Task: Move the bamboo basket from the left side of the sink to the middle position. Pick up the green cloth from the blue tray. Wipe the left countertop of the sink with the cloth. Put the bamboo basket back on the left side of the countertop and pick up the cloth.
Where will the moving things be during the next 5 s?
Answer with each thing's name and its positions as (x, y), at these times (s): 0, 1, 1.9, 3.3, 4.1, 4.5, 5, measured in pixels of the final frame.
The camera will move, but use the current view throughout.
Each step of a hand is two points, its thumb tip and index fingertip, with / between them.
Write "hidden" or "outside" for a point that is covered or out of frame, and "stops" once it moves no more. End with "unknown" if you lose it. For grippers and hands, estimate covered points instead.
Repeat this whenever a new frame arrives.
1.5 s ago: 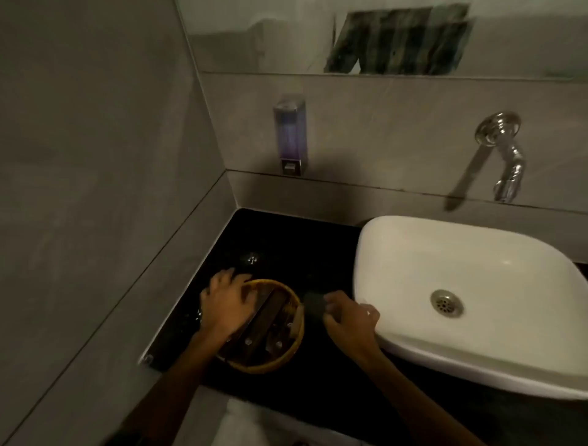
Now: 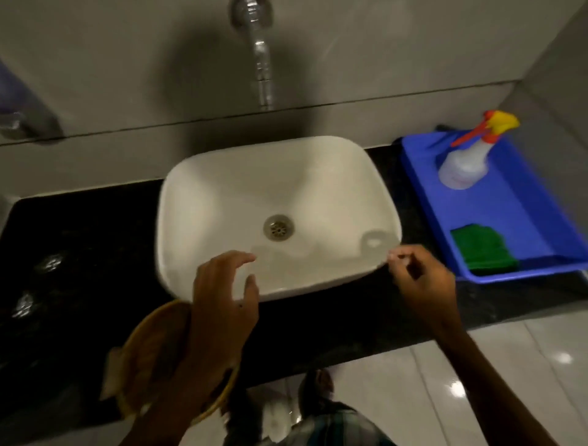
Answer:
round bamboo basket: (175, 363) (175, 363) (175, 363) (175, 363) (175, 363) (175, 363) (188, 360)
green folded cloth: (483, 248) (486, 222) outside (31, 260) (60, 232) (55, 229) (33, 244)
left hand: (266, 275)/(268, 256) (471, 225)/(460, 231) outside (48, 264)/(39, 245) (87, 231)/(77, 216) (95, 237)/(78, 221) (105, 364)/(106, 341)
right hand: (399, 256)/(401, 254) (476, 215)/(477, 214) (31, 338)/(58, 310) (127, 253)/(150, 236) (137, 256)/(152, 237) (140, 257)/(147, 238) (197, 344)/(203, 347)

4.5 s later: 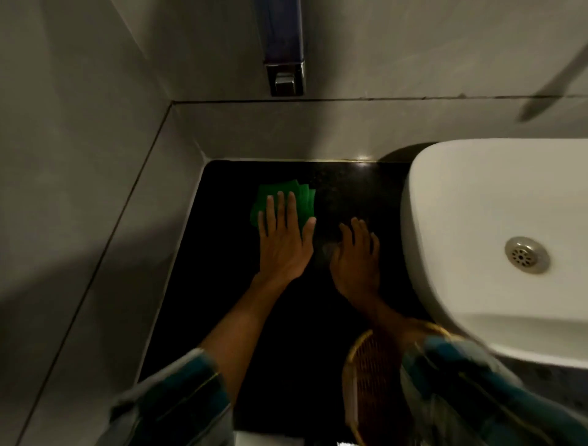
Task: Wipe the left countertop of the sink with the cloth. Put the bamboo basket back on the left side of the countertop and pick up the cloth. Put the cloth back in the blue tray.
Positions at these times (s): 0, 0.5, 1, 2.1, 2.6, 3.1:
round bamboo basket: (390, 388) (419, 397) (342, 346) (268, 318) (268, 318) hidden
green folded cloth: (283, 203) (281, 220) (281, 220) (285, 202) (481, 221) outside
left hand: (309, 220)/(287, 196) (356, 389)/(343, 355) (280, 344)/(267, 310) (282, 205)/(275, 199) (427, 209)/(424, 189) outside
right hand: (339, 250)/(342, 229) (497, 412)/(514, 421) (406, 367)/(412, 338) (299, 213)/(302, 216) (493, 207)/(462, 203) outside

